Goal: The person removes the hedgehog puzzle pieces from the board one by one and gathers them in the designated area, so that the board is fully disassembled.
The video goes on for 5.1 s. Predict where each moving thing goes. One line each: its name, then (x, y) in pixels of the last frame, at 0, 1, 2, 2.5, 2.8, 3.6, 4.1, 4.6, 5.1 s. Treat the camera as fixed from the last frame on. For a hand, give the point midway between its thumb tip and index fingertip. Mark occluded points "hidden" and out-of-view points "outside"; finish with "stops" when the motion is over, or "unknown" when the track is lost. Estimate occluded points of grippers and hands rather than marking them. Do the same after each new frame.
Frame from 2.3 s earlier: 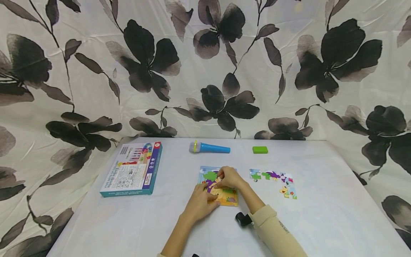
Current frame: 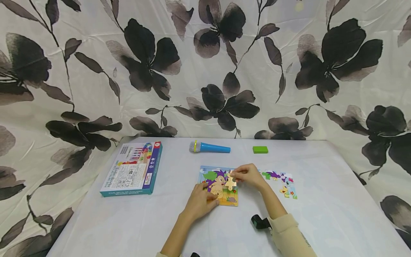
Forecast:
tan hedgehog torso puzzle piece: (231, 183) (258, 187) (272, 191) stops
right hand: (225, 174) (255, 179) (268, 183) (264, 185) (264, 187) (260, 186) (258, 178) (227, 171) (203, 176)

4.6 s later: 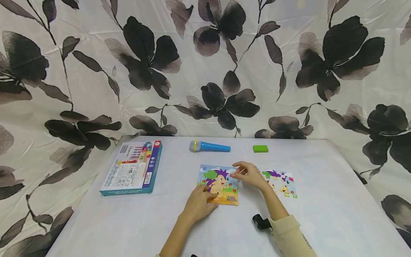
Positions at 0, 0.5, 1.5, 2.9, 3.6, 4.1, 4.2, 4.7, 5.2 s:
purple spines and flower puzzle piece: (207, 183) (207, 183) (206, 182) (232, 182) (255, 186) stops
right hand: (227, 170) (203, 175) (200, 180) (225, 173) (248, 178) stops

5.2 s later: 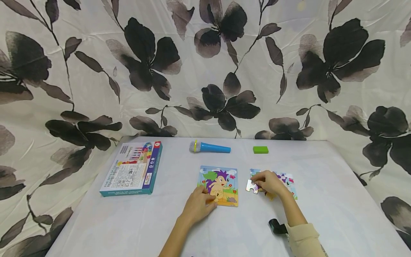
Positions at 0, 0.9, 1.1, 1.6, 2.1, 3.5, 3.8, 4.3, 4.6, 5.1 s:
corner puzzle piece with gray rock: (231, 199) (231, 199) (231, 199) (231, 199) (231, 199) (241, 194) (257, 197) (285, 204) (290, 209) (289, 209)
right hand: (247, 180) (246, 180) (239, 180) (222, 188) (221, 192) (234, 185) (249, 188) (277, 196) (282, 202) (281, 202)

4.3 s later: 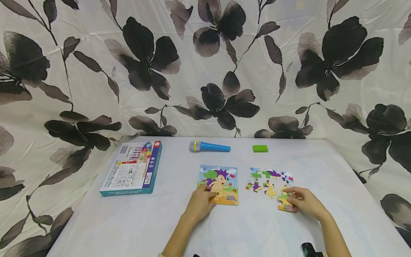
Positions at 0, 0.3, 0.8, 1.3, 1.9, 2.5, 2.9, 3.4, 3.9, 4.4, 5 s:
orange hedgehog feet puzzle piece: (218, 198) (218, 198) (218, 198) (218, 198) (218, 198) (218, 198) (217, 198) (216, 197) (217, 197) (217, 195) (226, 194)
right hand: (277, 195) (282, 201) (281, 201) (280, 200) (248, 184) (214, 186) (211, 192) (211, 192) (211, 193) (213, 190) (224, 188)

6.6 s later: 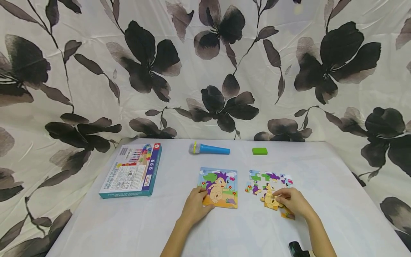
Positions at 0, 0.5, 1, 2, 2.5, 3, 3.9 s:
right hand: (267, 197) (264, 199) (262, 203) (263, 205) (260, 198) (225, 186) (198, 193)

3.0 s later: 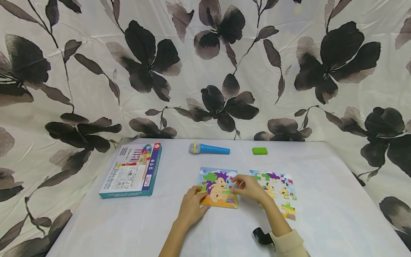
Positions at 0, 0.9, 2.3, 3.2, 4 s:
corner puzzle piece with red flower: (205, 199) (203, 197) (230, 196) (248, 199) (248, 199)
right hand: (225, 186) (198, 193) (224, 187) (239, 195) (239, 199)

